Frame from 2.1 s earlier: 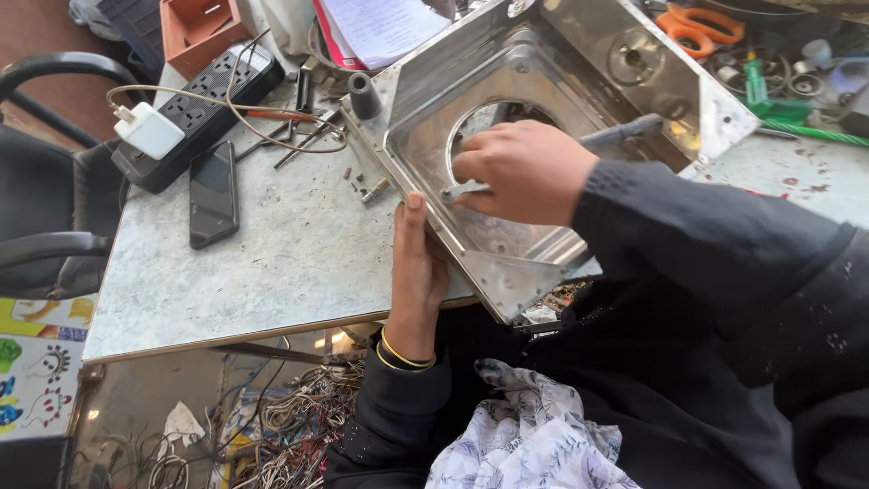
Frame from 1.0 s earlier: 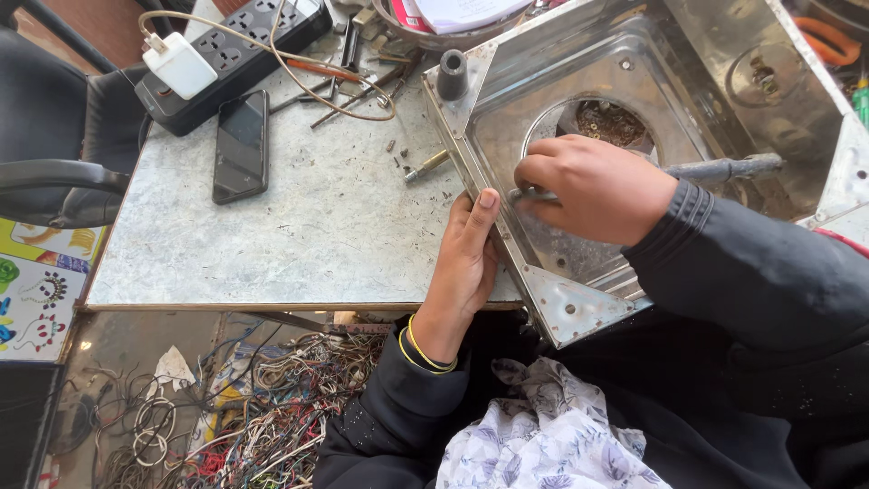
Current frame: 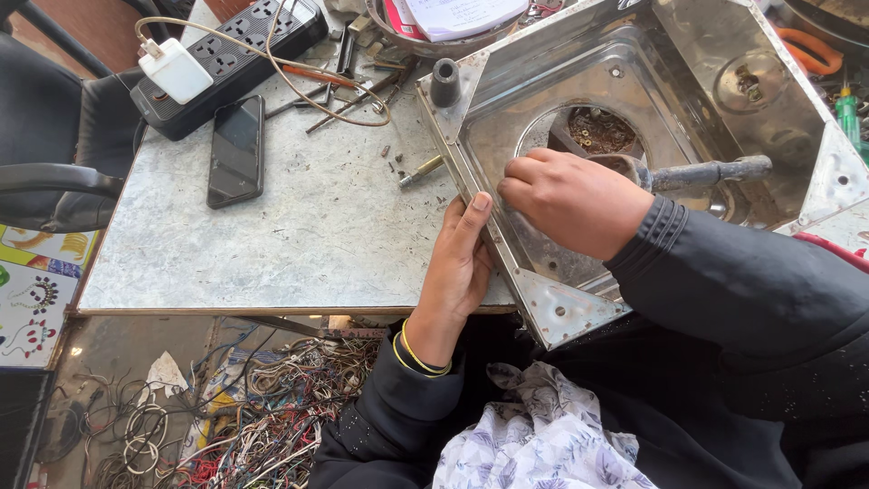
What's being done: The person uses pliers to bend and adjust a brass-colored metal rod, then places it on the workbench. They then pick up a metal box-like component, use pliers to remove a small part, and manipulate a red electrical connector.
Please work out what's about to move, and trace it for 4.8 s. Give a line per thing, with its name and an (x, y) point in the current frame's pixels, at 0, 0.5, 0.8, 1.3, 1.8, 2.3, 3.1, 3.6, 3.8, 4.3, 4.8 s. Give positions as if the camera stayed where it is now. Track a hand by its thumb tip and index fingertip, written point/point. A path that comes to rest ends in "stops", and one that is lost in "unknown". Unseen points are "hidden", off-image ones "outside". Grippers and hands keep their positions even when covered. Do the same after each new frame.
right hand: (526, 204)/(520, 192) (514, 212)/(519, 197) (511, 213)/(514, 191) (521, 215)/(508, 196) (509, 209)/(527, 194) (522, 210)/(511, 187) (518, 207)/(531, 196) (521, 215)/(531, 192) (521, 208)/(531, 195) (516, 211)/(520, 200) outside

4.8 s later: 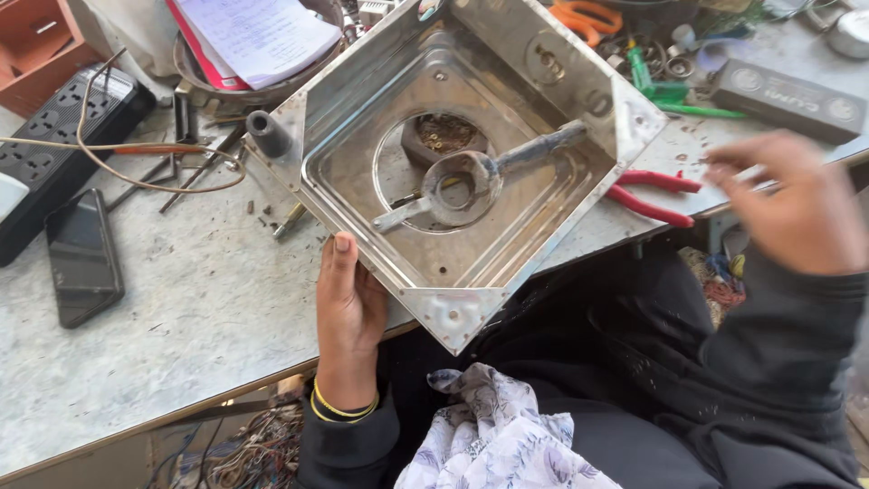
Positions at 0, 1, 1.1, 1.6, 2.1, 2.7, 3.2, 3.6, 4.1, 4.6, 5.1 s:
stainless steel gas stove body: (462, 156) (472, 172) (470, 169) (474, 165) (471, 165) (489, 171) (491, 162) (494, 167) (504, 163) stops
red-handled pliers: (638, 193) (704, 191) (622, 189) (428, 174) (411, 186) (460, 128) (415, 166) (405, 159) (374, 248) (414, 172) (410, 178)
left hand: (339, 240)/(355, 232) (367, 233)/(379, 213) (366, 233)/(371, 209) (374, 237)/(370, 202) (375, 239)/(377, 212) (375, 233)/(375, 202) (371, 224)/(377, 182) (379, 230)/(375, 189) (387, 234)/(388, 202) (380, 236)/(373, 208) (380, 236)/(376, 207)
right hand: (705, 174)/(708, 155) (814, 165)/(823, 137) (730, 144)/(734, 117) (444, 134)/(428, 117) (414, 169)/(387, 149) (332, 234)/(292, 191) (330, 274)/(284, 258) (325, 257)/(303, 245) (334, 255)/(311, 213) (356, 204)/(351, 119) (366, 228)/(365, 126)

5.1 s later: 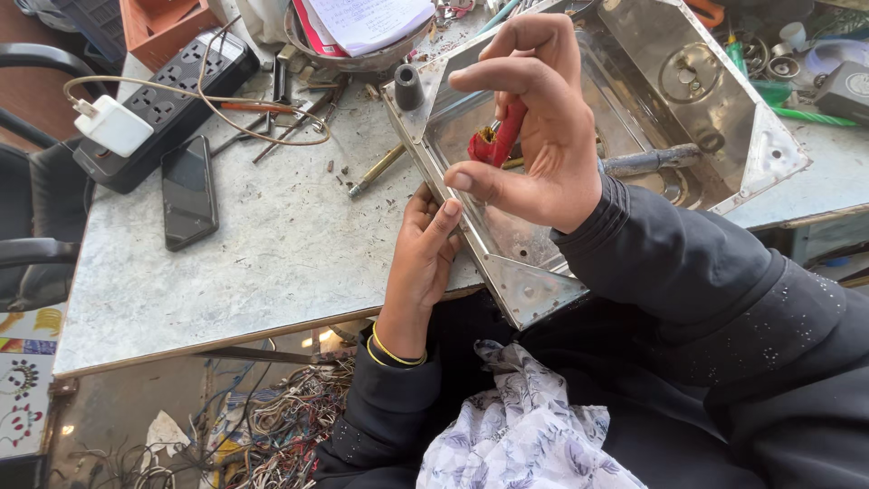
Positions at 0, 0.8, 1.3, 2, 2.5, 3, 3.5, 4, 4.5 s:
stainless steel gas stove body: (587, 147) (580, 153) (581, 155) (617, 154) stops
red-handled pliers: (496, 143) (498, 131) (494, 133) (493, 136) (488, 155) (478, 164) (476, 153) (487, 149) (485, 119)
left hand: (449, 204)/(446, 177) (444, 206)/(445, 179) (444, 207)/(442, 183) (484, 187)/(446, 136) (471, 186)/(450, 151) (467, 186)/(449, 154) (454, 181)/(447, 143) (464, 182)/(444, 63) (494, 185)/(457, 92)
right hand: (449, 187)/(461, 84) (516, 144)/(489, 95) (491, 131)/(497, 75) (494, 133)/(503, 69) (539, 114)/(521, 68) (507, 136)/(487, 98) (440, 192)/(475, 74) (464, 164)/(478, 87) (459, 177)/(474, 32)

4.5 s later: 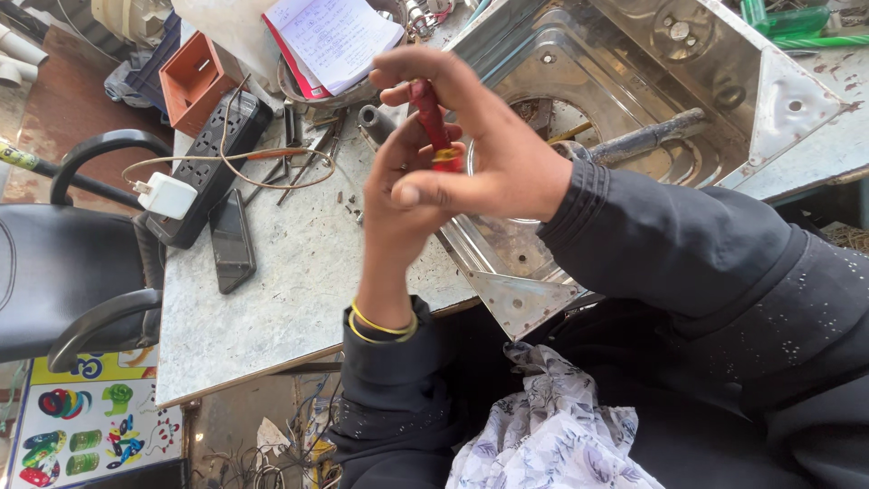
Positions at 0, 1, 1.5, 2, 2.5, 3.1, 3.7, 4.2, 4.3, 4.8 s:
stainless steel gas stove body: (578, 140) (578, 140) (555, 148) (542, 148) (549, 152) stops
red-handled pliers: (437, 136) (440, 134) (456, 142) (459, 148) (448, 145) (460, 126) (450, 142) (455, 171) stops
left hand: (471, 189)/(424, 110) (492, 140)/(479, 107) (485, 189)/(504, 147) (503, 155)/(504, 110) (497, 201)/(493, 131) (515, 182)/(464, 79) (479, 199)/(449, 77) (475, 211)/(502, 176) (477, 210)/(500, 188) (481, 213)/(502, 165)
right hand: (401, 200)/(389, 73) (397, 171)/(394, 45) (475, 142)/(389, 86) (424, 100)/(416, 105) (430, 93)/(409, 87) (432, 149)/(381, 60) (458, 151)/(387, 57) (454, 213)/(360, 166) (450, 196)/(363, 163) (429, 112)/(416, 165)

